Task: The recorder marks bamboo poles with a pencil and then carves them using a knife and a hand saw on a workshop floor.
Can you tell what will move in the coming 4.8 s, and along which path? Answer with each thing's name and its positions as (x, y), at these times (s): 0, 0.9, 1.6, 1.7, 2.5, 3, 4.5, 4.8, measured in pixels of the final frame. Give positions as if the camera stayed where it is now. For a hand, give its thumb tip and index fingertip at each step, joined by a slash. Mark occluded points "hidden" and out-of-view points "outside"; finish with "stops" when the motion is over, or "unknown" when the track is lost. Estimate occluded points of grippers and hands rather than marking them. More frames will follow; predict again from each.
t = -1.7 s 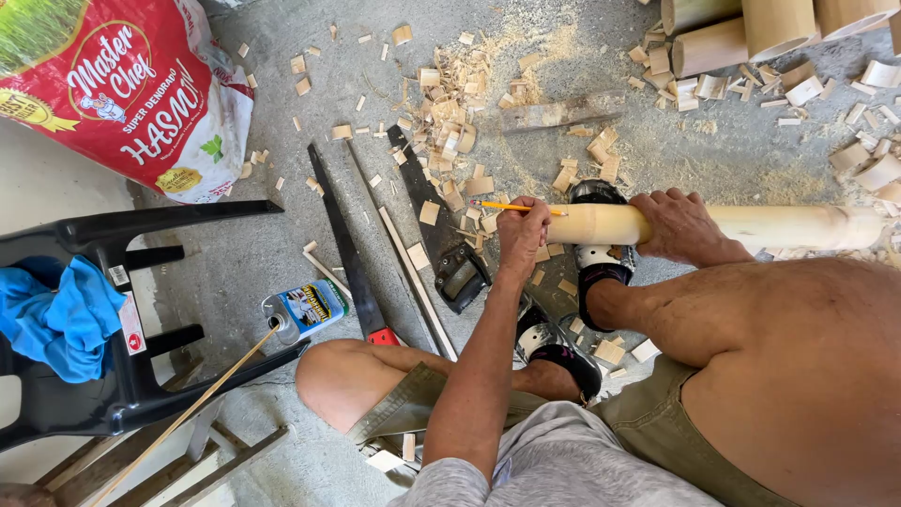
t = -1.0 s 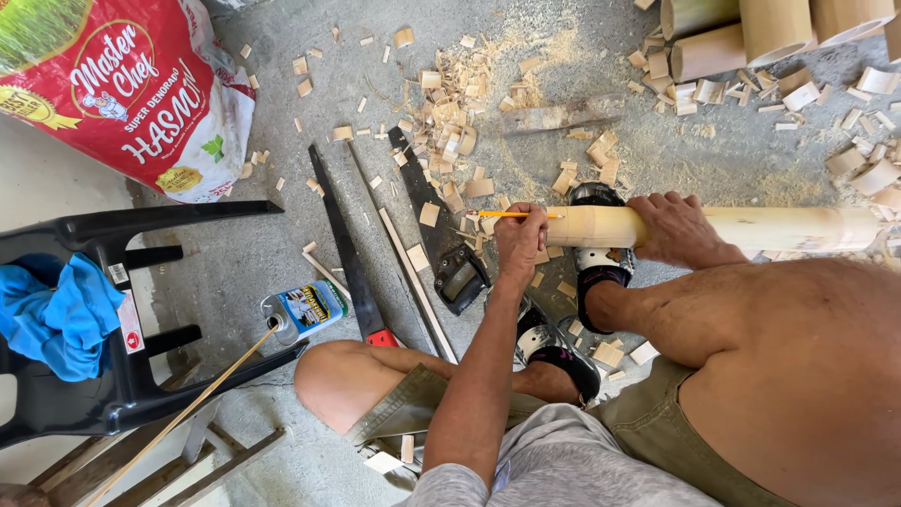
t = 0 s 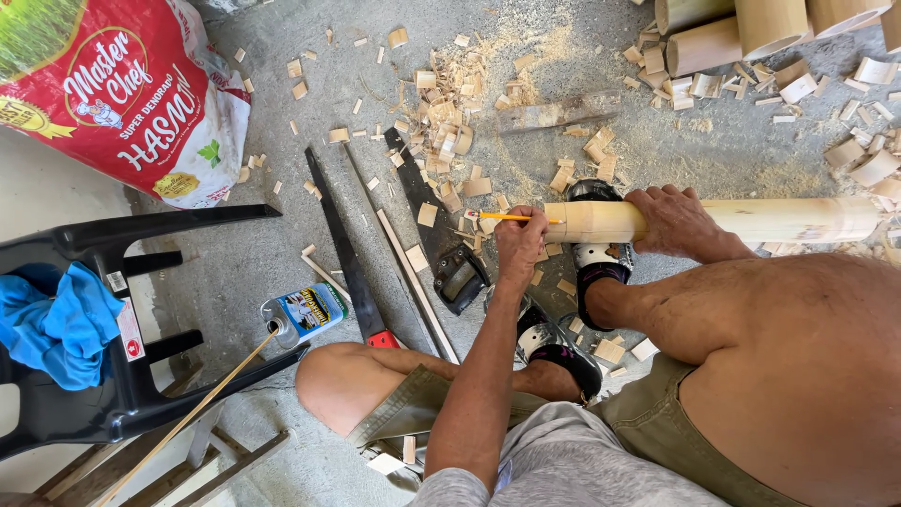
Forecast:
bamboo pole with pencil marks: (693, 221) (715, 67) (529, 156) (529, 164) (562, 180) (574, 185) (580, 179) (584, 178)
yellow pencil: (515, 217) (541, 255) (518, 262) (518, 265) (520, 309) (490, 273) (503, 263) (504, 257)
left hand: (544, 215)/(544, 218) (590, 282)/(552, 218) (556, 257)/(545, 250) (557, 261)/(550, 252) (551, 292)/(550, 278) (548, 266)/(544, 258) (563, 268)/(564, 271) (562, 263)/(564, 266)
right hand: (638, 251)/(630, 205) (676, 147)/(613, 134) unknown

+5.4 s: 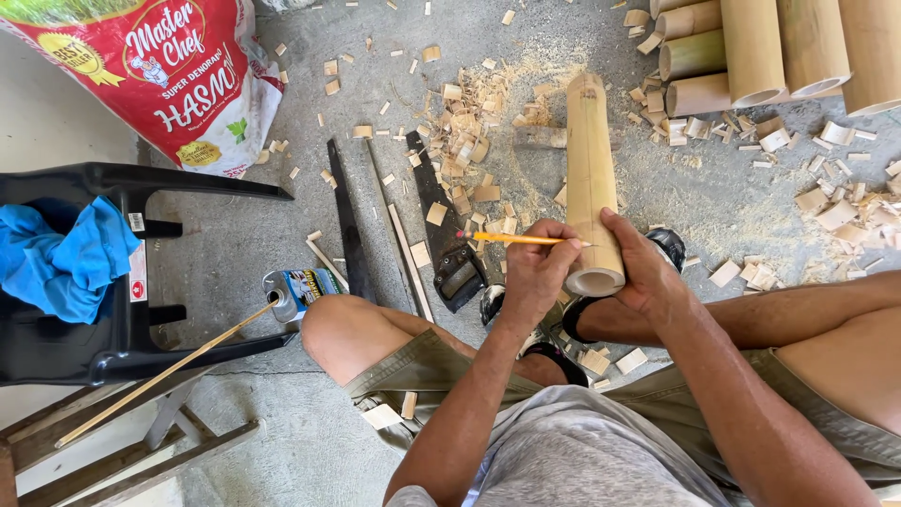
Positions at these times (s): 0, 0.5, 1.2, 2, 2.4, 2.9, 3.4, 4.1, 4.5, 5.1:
bamboo pole with pencil marks: (591, 186) (594, 181) (595, 180) (591, 155) (587, 153) (591, 151) (595, 121) stops
yellow pencil: (521, 239) (550, 227) (549, 231) (558, 282) (555, 280) (554, 273) (570, 255) stops
left hand: (575, 242)/(577, 244) (598, 242)/(597, 246) (598, 247)/(594, 253) (598, 227)/(590, 219) (597, 227)/(588, 218) (598, 226)/(588, 224) (598, 208)/(585, 197) stops
right hand: (608, 212)/(583, 225) (608, 212)/(585, 226) (609, 210)/(584, 225) (617, 173)/(582, 186) (611, 171)/(580, 187) (613, 169)/(584, 182) (627, 101)/(587, 117) stops

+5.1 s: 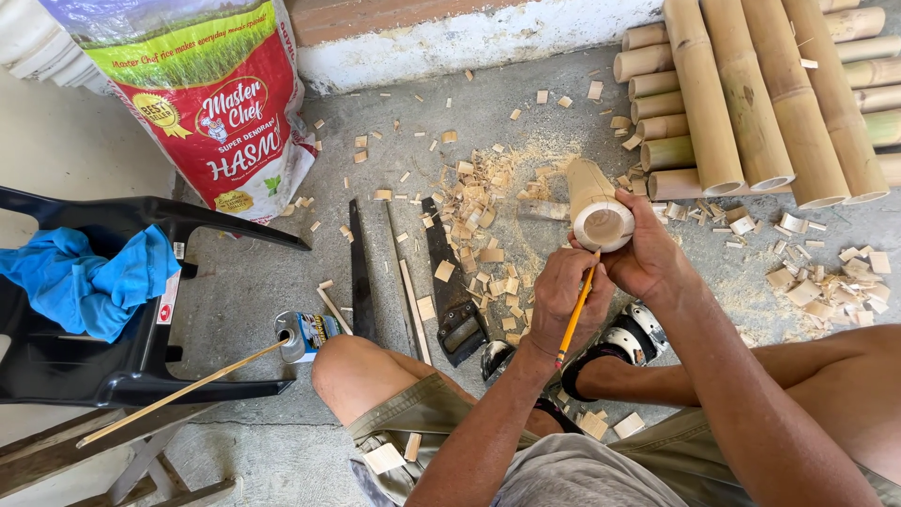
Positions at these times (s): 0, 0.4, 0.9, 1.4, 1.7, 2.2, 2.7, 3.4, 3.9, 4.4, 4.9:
bamboo pole with pencil marks: (594, 203) (595, 204) (599, 205) (582, 213) (566, 228) (576, 229) stops
yellow pencil: (577, 310) (576, 315) (571, 317) (516, 286) (506, 289) (528, 277) (525, 265) (523, 274) (523, 276) (520, 279) (541, 264)
left hand: (602, 269)/(593, 258) (601, 275)/(595, 266) (598, 282)/(593, 280) (540, 253)/(534, 243) (536, 257)/(532, 249) (572, 271)/(570, 268) (576, 270)/(574, 275) (577, 282)/(575, 288) (577, 284)/(575, 291) (576, 281)/(574, 282) (588, 280)/(588, 282)
right hand: (621, 190)/(586, 201) (621, 192)/(587, 202) (626, 192)/(595, 202) (631, 202)/(578, 210) (590, 218)/(567, 234) (590, 235)/(570, 251) (594, 245)/(571, 258) (595, 248)/(572, 262) stops

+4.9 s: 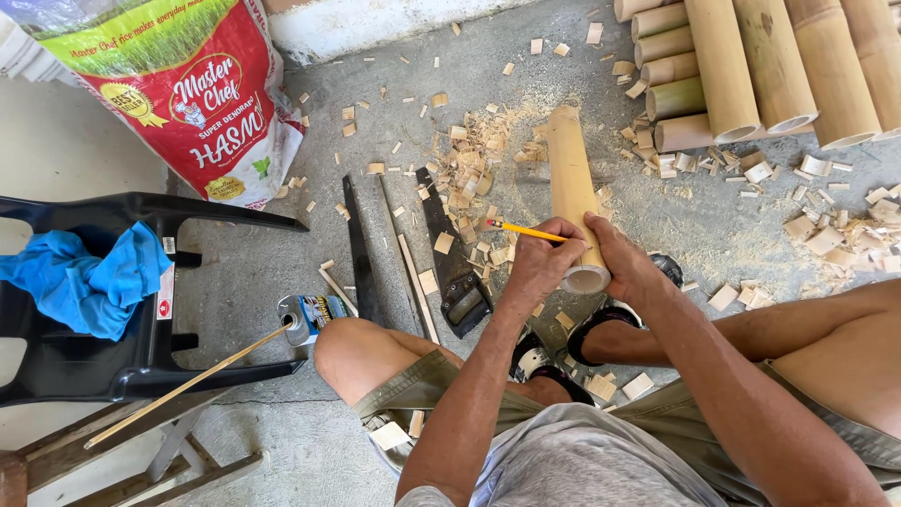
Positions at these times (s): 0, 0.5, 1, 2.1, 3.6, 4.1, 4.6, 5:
bamboo pole with pencil marks: (573, 194) (573, 193) (572, 191) (570, 196) (598, 264) (613, 190) (597, 192) (600, 195)
yellow pencil: (531, 232) (529, 243) (511, 244) (504, 253) (531, 268) (516, 279) (530, 235) (528, 222)
left hand: (581, 245)/(581, 248) (586, 260)/(584, 260) (572, 260)/(572, 258) (557, 253)/(557, 255) (564, 273)/(563, 219) (545, 245)/(551, 227) (580, 235)/(582, 232) (581, 236)/(584, 239)
right hand: (588, 215)/(569, 230) (589, 215)/(569, 230) (589, 213)/(566, 230) (592, 211)/(568, 224) (591, 206)/(566, 210) (626, 178)/(585, 185) (611, 194)/(583, 208) (610, 203)/(584, 216)

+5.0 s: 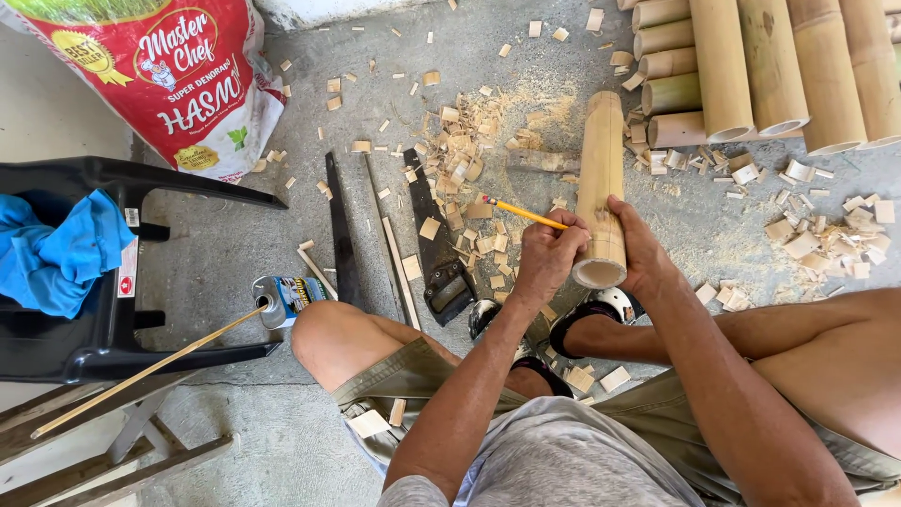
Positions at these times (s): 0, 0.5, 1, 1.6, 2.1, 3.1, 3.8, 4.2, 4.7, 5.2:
yellow pencil: (529, 214) (534, 211) (533, 213) (537, 217) (557, 211) (559, 214) (509, 247) (512, 253) stops
left hand: (583, 231)/(586, 235) (588, 232)/(589, 239) (588, 235)/(591, 241) (588, 233)/(585, 231) (605, 236)/(605, 237) (606, 237)/(604, 240) (552, 242)/(555, 235) (548, 240)/(550, 227) stops
right hand: (612, 197)/(583, 210) (613, 198)/(584, 213) (612, 197)/(583, 211) (608, 199)/(585, 211) (603, 200)/(578, 218) (605, 201)/(583, 216) (614, 196)/(590, 208) (627, 193)/(592, 200) (627, 182)/(600, 190) (643, 171)/(597, 187)

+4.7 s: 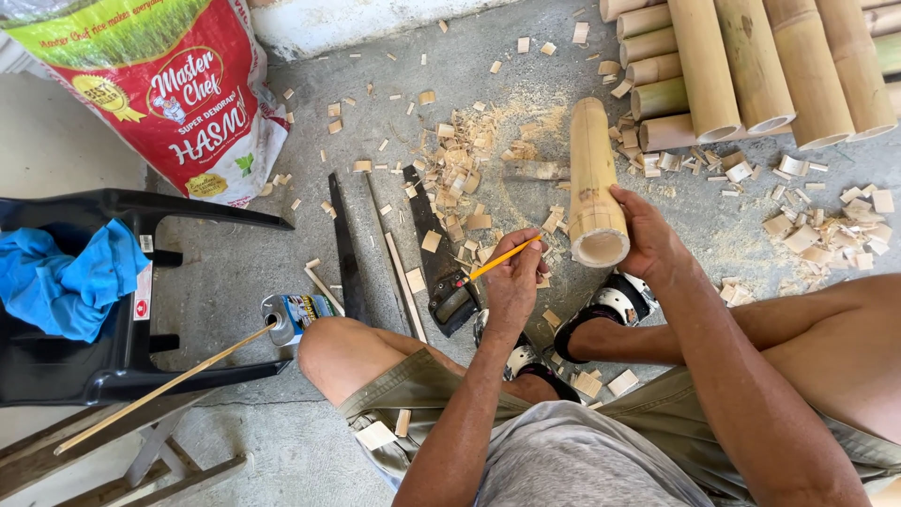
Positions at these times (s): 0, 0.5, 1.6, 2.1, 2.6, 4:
yellow pencil: (500, 259) (497, 264) (530, 269) (533, 250) (523, 239) (536, 193)
left hand: (535, 245)/(537, 232) (536, 244)/(538, 233) (553, 246)/(555, 233) (559, 226)/(560, 212) (561, 221)/(563, 211) (586, 206)/(589, 217)
right hand: (614, 189)/(589, 198) (628, 177)/(586, 195) (585, 204)/(571, 217) (607, 182)/(581, 191) (609, 185)/(584, 195) (611, 186)/(588, 199)

